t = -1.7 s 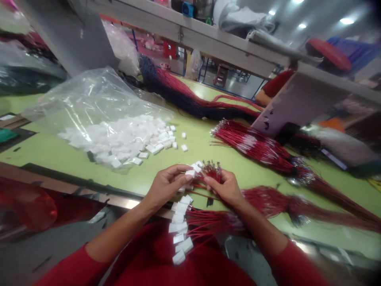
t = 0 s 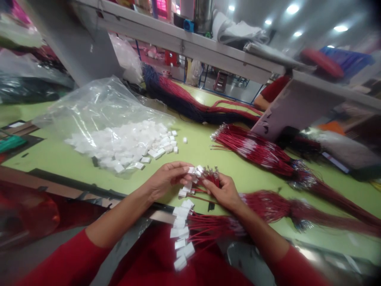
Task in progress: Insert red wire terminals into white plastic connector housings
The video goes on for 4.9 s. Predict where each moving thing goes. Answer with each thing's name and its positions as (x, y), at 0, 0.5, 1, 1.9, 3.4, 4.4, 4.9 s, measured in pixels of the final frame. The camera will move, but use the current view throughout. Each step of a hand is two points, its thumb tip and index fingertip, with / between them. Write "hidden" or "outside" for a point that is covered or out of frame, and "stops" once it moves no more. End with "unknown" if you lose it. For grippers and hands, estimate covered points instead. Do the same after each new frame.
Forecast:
left hand: (191, 169)/(193, 168) (191, 173)/(191, 173) (198, 179)/(196, 179) (182, 152)/(180, 154) (199, 183)/(199, 179) (191, 173)/(191, 169) (187, 178)/(192, 173)
right hand: (204, 180)/(205, 185) (203, 181)/(202, 181) (203, 182)/(204, 184) (207, 177)/(206, 177) (205, 181)/(203, 177) (205, 177)/(202, 177) (202, 185)/(202, 188)

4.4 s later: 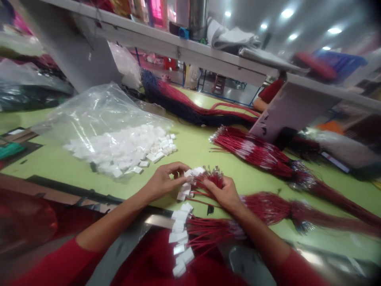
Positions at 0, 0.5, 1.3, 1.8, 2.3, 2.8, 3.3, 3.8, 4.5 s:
bundle of red wires with white connectors: (207, 182) (206, 184) (204, 185) (203, 184) (203, 186) (205, 186) (205, 187) (204, 189) (202, 189)
left hand: (190, 176)/(190, 172) (185, 181)/(190, 177) (161, 163)/(161, 159) (183, 180)/(183, 173) (187, 182)/(188, 176) (184, 185)/(186, 180) (186, 186)/(188, 180) (189, 192)/(191, 187) unknown
right hand: (204, 180)/(200, 180) (200, 188)/(201, 191) (203, 181)/(201, 181) (203, 181)/(203, 188) (201, 186)/(196, 182) (197, 191)/(200, 190) (200, 192)/(201, 194) (197, 196)/(203, 198) (200, 186)/(198, 181)

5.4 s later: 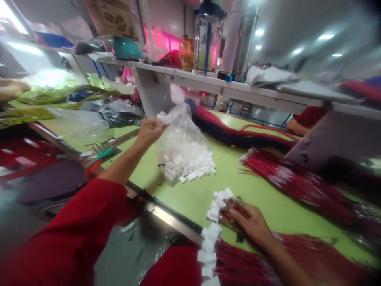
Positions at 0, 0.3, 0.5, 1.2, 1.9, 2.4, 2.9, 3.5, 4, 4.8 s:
bundle of red wires with white connectors: (231, 212) (231, 212) (230, 213) (228, 214) (230, 213) (234, 213) (234, 221) (232, 223) (230, 218) (233, 219)
clear plastic bag of white connectors: (183, 148) (181, 148) (179, 148) (172, 146) stops
left hand: (170, 125)/(166, 127) (156, 131)/(155, 132) unknown
right hand: (230, 210)/(225, 211) (230, 212)/(224, 211) (229, 213)/(224, 211) (230, 214)/(224, 211) (231, 213)/(226, 206) (233, 215)/(227, 209) (232, 225)/(225, 220) (229, 227)/(227, 230) (233, 215)/(232, 219) (233, 218)/(228, 208)

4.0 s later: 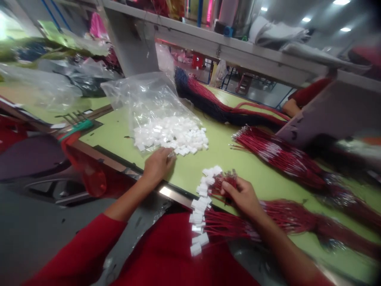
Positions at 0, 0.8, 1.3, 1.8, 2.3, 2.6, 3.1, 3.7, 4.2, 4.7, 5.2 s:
left hand: (172, 156)/(174, 151) (209, 180)/(214, 178) (210, 177)/(208, 175) (213, 184)/(209, 181) (205, 174)/(204, 177) (182, 155)/(184, 156) (205, 180)/(209, 177) (208, 186)/(213, 182) (215, 191)/(219, 191) (181, 152)/(181, 154) (209, 174)/(208, 172)
right hand: (223, 182)/(221, 186) (222, 184)/(218, 177) (223, 188)/(225, 188) (222, 188)/(223, 187) (223, 185)/(225, 186) (221, 185)/(218, 183) (223, 184)/(219, 181) (223, 188)/(222, 189) (221, 189)/(219, 190) (223, 185)/(219, 185) (223, 184)/(219, 182)

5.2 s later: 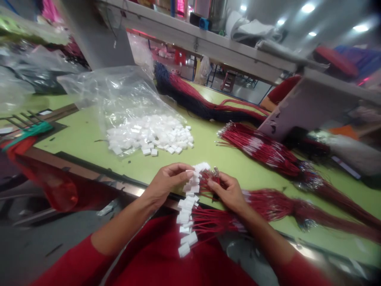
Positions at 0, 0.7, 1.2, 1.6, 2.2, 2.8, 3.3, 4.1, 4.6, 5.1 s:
left hand: (193, 173)/(193, 171) (192, 180)/(193, 176) (190, 184)/(190, 179) (191, 187)/(192, 181) (169, 152)/(171, 149) (176, 166)/(174, 166) (197, 185)/(202, 177) (201, 190)/(205, 190) (158, 154)/(157, 155) (186, 167)/(191, 161)
right hand: (208, 181)/(205, 180) (208, 183)/(201, 179) (207, 185)/(201, 180) (205, 185)/(201, 182) (207, 185)/(207, 183) (211, 181)/(212, 188) (210, 185)/(210, 189) (209, 186)/(208, 187) (211, 180)/(210, 187) (207, 183)/(207, 184)

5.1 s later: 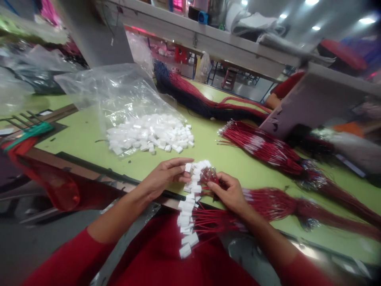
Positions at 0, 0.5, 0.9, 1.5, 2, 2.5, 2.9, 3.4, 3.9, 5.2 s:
clear plastic bag of white connectors: (133, 112) (133, 112) (133, 112) (133, 112) (133, 112) (139, 114) (161, 115) stops
left hand: (187, 166)/(191, 160) (197, 173)/(198, 167) (197, 178)/(195, 173) (196, 181)/(193, 178) (197, 190)/(195, 186) (130, 125)/(114, 116) (164, 132)/(154, 122) (184, 163)/(182, 160) (190, 160)/(191, 157) (197, 172)/(199, 171)
right hand: (208, 183)/(208, 184) (207, 186)/(209, 189) (207, 186)/(210, 190) (206, 188)/(207, 191) (212, 177)/(211, 178) stops

